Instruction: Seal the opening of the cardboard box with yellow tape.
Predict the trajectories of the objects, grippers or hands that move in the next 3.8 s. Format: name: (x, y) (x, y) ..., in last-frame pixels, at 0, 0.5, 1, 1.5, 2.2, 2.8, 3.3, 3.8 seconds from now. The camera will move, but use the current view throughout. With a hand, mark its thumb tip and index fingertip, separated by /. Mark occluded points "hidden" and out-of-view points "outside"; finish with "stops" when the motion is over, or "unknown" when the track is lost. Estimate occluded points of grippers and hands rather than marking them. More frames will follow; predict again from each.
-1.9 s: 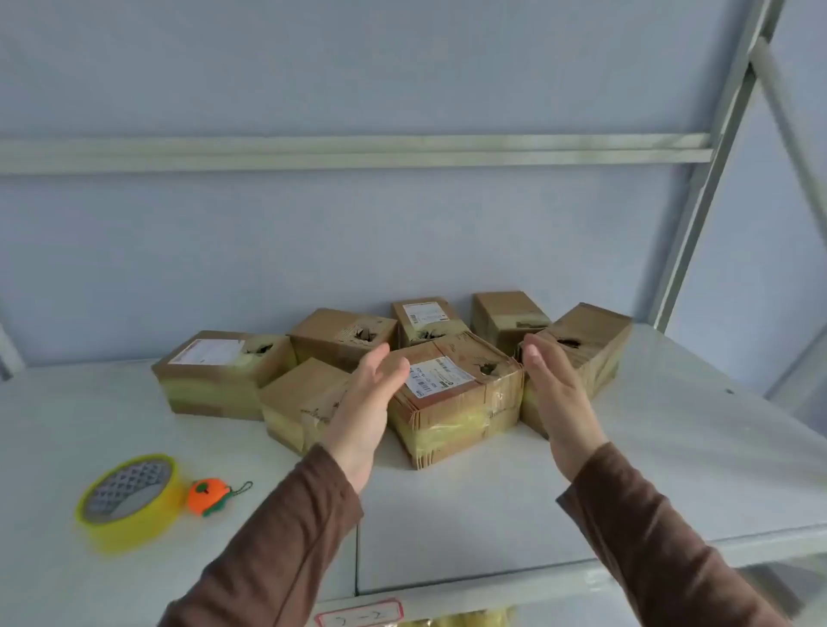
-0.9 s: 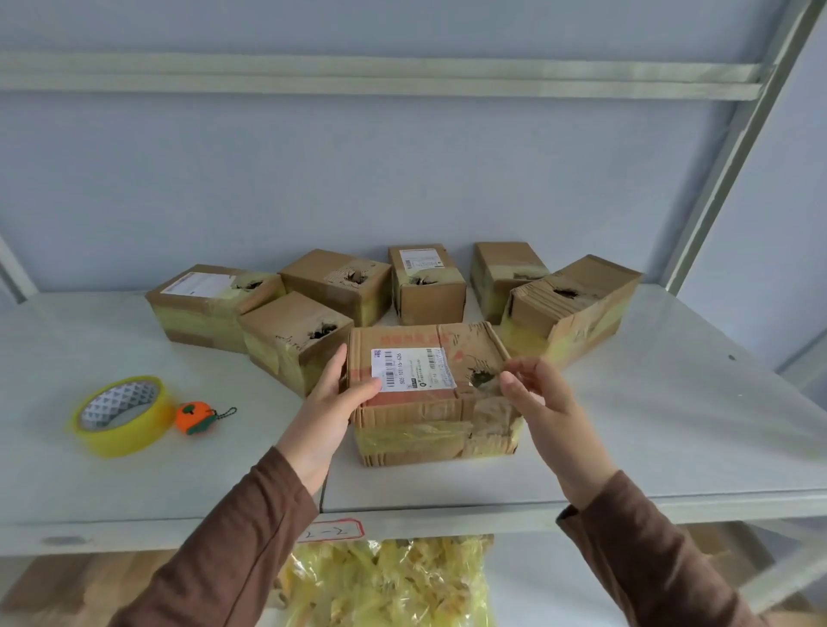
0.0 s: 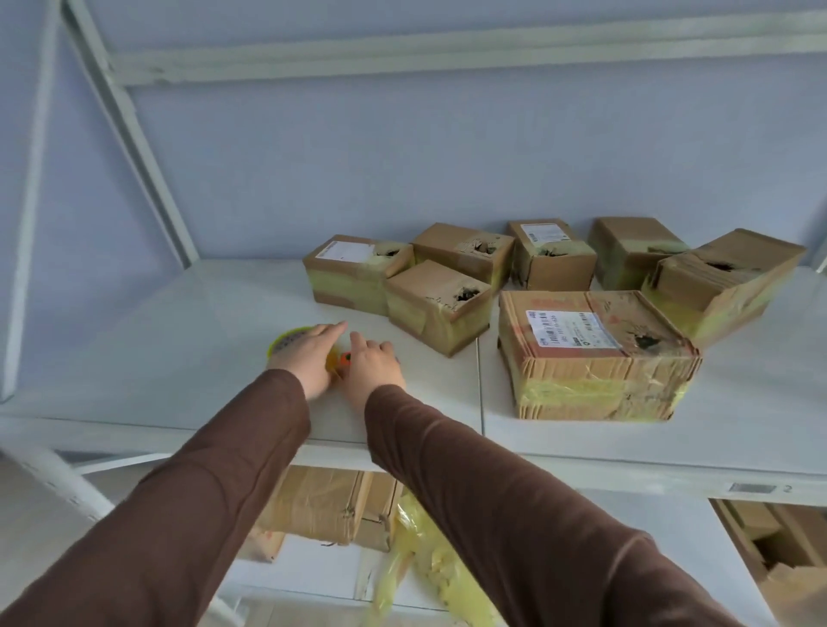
roll of yellow tape: (300, 352) (283, 375) (452, 375) (702, 372) outside (795, 369) (793, 468) (769, 473)
small orange carrot-shaped cutter: (342, 363) (381, 357) (481, 396) (685, 420) outside (814, 409) outside (799, 435)
left hand: (322, 365)/(343, 318) (323, 350)/(318, 346) (456, 302)/(438, 318) (632, 274)/(602, 303) (679, 244)/(667, 284) (699, 258)/(695, 241) (650, 238)/(640, 228) (620, 274)/(614, 271)
right hand: (349, 365)/(356, 340) (373, 370)/(375, 355) (448, 387)/(463, 327) (636, 402)/(642, 382) (752, 371)/(753, 367) (752, 396)/(702, 371) (793, 421)/(770, 363) (733, 415)/(725, 402)

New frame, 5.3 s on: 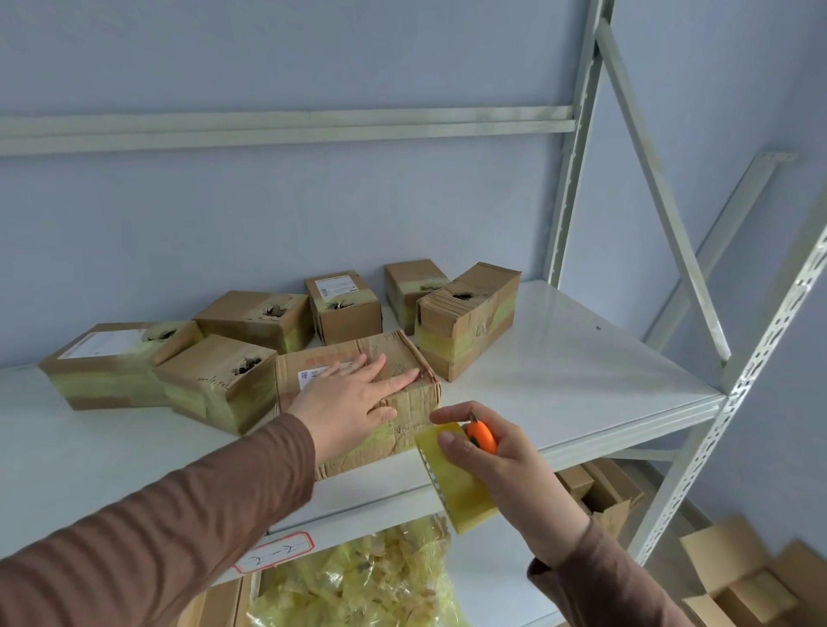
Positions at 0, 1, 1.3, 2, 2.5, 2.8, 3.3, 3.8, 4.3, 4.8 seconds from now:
large cardboard box with white label and red print: (362, 401) (355, 393) (354, 389) (352, 391) (341, 365) (335, 360) stops
roll of yellow tape: (456, 476) (394, 320) (384, 310) (405, 340) (383, 444) (383, 450) (386, 445) (383, 445) (369, 456) (352, 464)
small orange carrot-shaped cutter: (481, 436) (435, 332) (426, 318) (446, 327) (407, 417) (410, 432) (419, 361) (388, 368) (396, 339) (386, 336)
left hand: (394, 401)/(416, 364) (387, 376)/(377, 316) (376, 358)/(350, 324) (377, 368)/(370, 311) (352, 350)/(375, 308) (339, 368)/(329, 366) (378, 394)/(385, 401) (374, 388)/(387, 398) (374, 398)/(384, 408) (352, 402)/(365, 413)
right hand: (436, 433)/(430, 423) (403, 321)/(408, 344) (396, 311)/(407, 327) (411, 317)/(420, 338) (375, 409)/(376, 428) (381, 421)/(385, 442) (405, 366)/(417, 362) (402, 359)/(391, 354) (380, 342)/(385, 333) (354, 347)/(387, 335)

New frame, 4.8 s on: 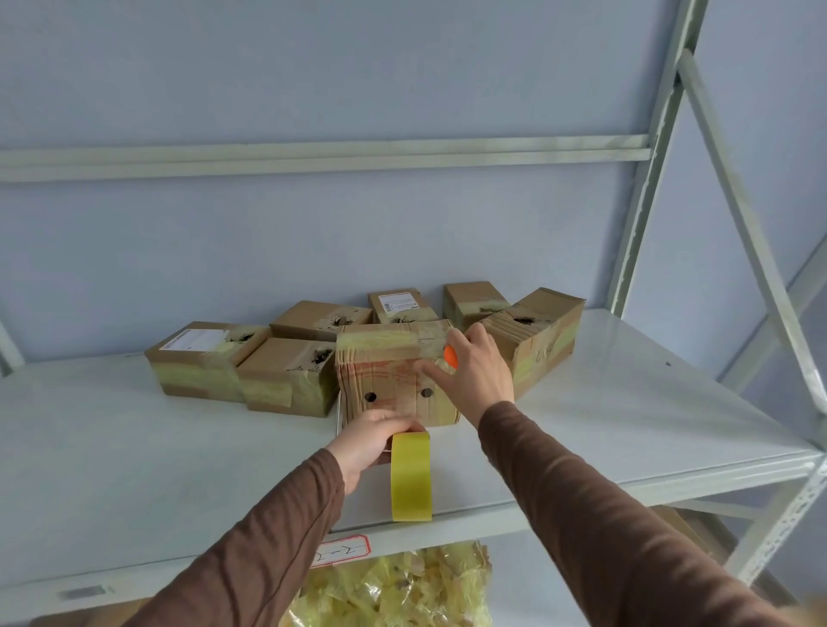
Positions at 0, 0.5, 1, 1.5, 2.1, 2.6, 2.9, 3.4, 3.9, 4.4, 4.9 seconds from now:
large cardboard box with white label and red print: (394, 372) (394, 372) (394, 372) (394, 372) (394, 372) (410, 373) (410, 381) (407, 421) (402, 424) (408, 412) (405, 409)
roll of yellow tape: (411, 476) (415, 470) (452, 480) (459, 461) (455, 464) (461, 459) (479, 423) (466, 362) (473, 374) (498, 476) (475, 381)
small orange carrot-shaped cutter: (450, 354) (486, 383) (496, 470) (487, 433) (486, 432) (486, 435) (512, 394) (515, 363) (516, 384) (536, 451) (514, 339)
left hand: (414, 415)/(426, 427) (420, 412)/(428, 417) (426, 287)/(428, 290) (439, 316)/(426, 317) (430, 315)/(421, 336) (445, 344)/(443, 331) (424, 355)/(439, 332) (429, 374)/(450, 344) (438, 406)/(445, 372) (443, 395)/(470, 366) (403, 301)/(401, 313)
right hand: (419, 363)/(450, 354) (461, 374)/(461, 368) (452, 458)/(441, 419) (456, 422)/(443, 414) (456, 420)/(443, 415) (458, 425)/(446, 416) (474, 385)/(464, 366) (482, 351)/(472, 337) (480, 377)/(476, 386) (505, 452)/(504, 452) (477, 348)/(465, 329)

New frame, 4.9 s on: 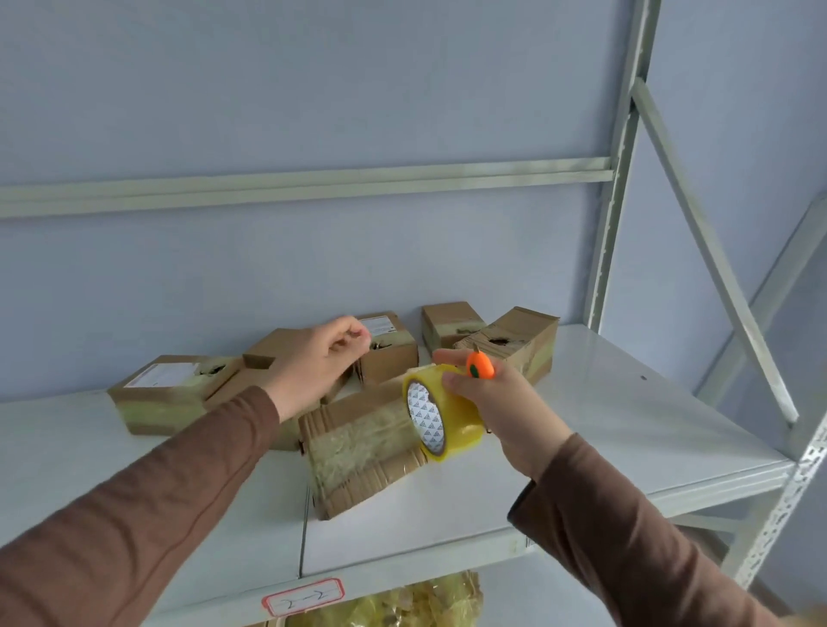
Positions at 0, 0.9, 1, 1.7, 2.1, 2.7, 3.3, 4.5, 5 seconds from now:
large cardboard box with white label and red print: (368, 446) (367, 439) (363, 439) (366, 442) (375, 472) (377, 450) (373, 422) (374, 430) (374, 430)
roll of yellow tape: (442, 411) (418, 394) (434, 435) (434, 432) (405, 395) (463, 518) (424, 519) (409, 516) (408, 513)
small orange carrot-shaped cutter: (479, 366) (460, 365) (478, 403) (480, 404) (445, 409) (491, 468) (455, 478) (423, 426) (428, 399)
left hand: (369, 331)/(369, 344) (383, 391)/(389, 351) (399, 412)/(391, 356) (388, 393)/(404, 374) (401, 444)/(390, 393) (399, 443)/(425, 407) (382, 427)/(417, 398) (409, 460)/(424, 475) (404, 463)/(405, 475)
right hand: (443, 377)/(430, 358) (423, 371)/(424, 385) (436, 408)/(440, 420) (442, 406)/(443, 387) (418, 404)/(421, 353) (446, 475)/(467, 492) (420, 481)/(419, 501) (420, 428)/(427, 419) (430, 403)/(431, 395)

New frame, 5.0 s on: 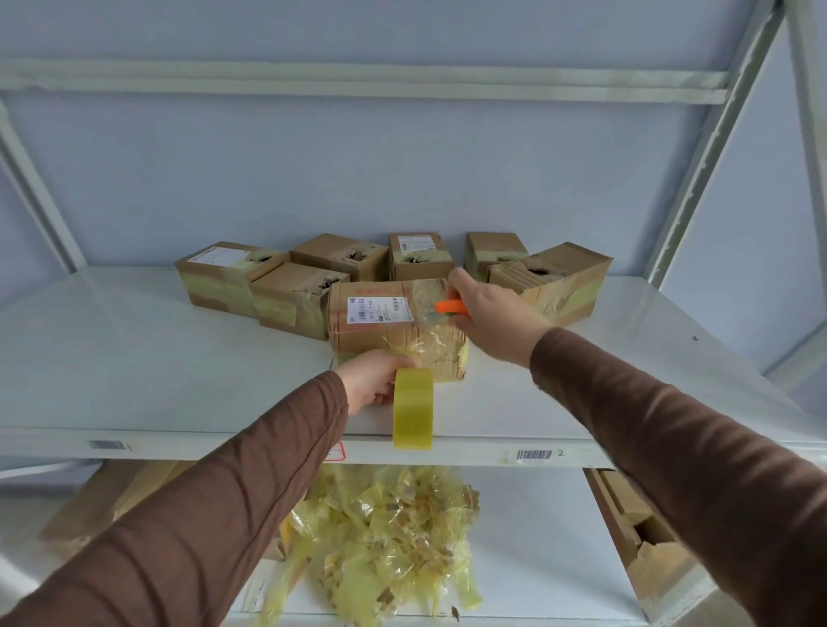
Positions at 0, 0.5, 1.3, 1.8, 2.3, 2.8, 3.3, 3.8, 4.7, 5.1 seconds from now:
roll of yellow tape: (413, 407) (380, 437) (312, 420) (207, 396) (212, 371) (203, 368) stops
small orange carrot-shaped cutter: (450, 306) (442, 331) (425, 329) (259, 328) (259, 370) stops
left hand: (418, 364)/(416, 373) (409, 393)/(402, 405) (334, 357)/(349, 378) (247, 352)/(240, 369) (245, 365)/(239, 318) (343, 325)/(342, 275) (423, 337)/(424, 296) (395, 313)/(393, 287) (372, 293)/(362, 284) (380, 302)/(364, 277)
right hand: (450, 310)/(452, 303) (444, 352)/(446, 321) (410, 327)/(422, 311) (224, 341)/(257, 329) (245, 359)/(258, 349) (367, 315)/(365, 288) (424, 334)/(418, 299) (418, 312)/(409, 295) (448, 298)/(469, 282) (445, 301)/(465, 274)

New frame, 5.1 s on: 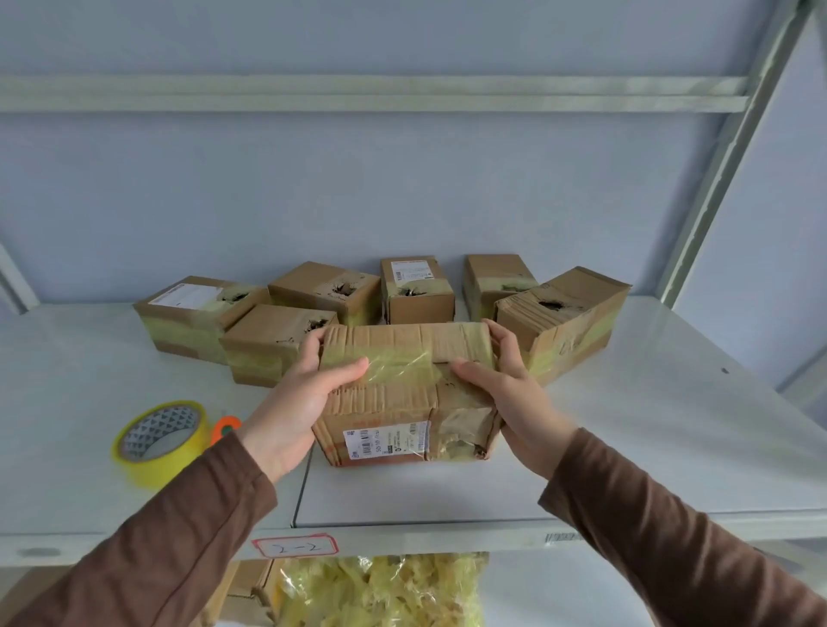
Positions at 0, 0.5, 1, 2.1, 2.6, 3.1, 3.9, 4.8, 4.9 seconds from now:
large cardboard box with white label and red print: (407, 393) (424, 411) (421, 417) (429, 399) (427, 403) (419, 392) stops
roll of yellow tape: (162, 442) (162, 442) (162, 442) (162, 442) (162, 442) (162, 442) (174, 457) (287, 488) (300, 487)
small orange carrot-shaped cutter: (225, 429) (225, 429) (225, 429) (225, 429) (225, 429) (225, 429) (233, 436) (412, 393) (396, 471)
left hand: (374, 361)/(353, 326) (365, 364)/(370, 355) (396, 366)/(357, 326) (379, 350)/(369, 328) (418, 379)/(381, 365) (387, 361)/(374, 328) (218, 447)/(219, 412) (313, 407)/(318, 410) (333, 393)/(319, 395)
right hand: (452, 356)/(473, 318) (488, 384)/(478, 352) (458, 372)/(449, 333) (466, 353)/(485, 320) (437, 296)/(442, 275) (448, 346)/(469, 287) (223, 448)/(235, 435) (363, 379)/(389, 403) (344, 458)/(358, 429)

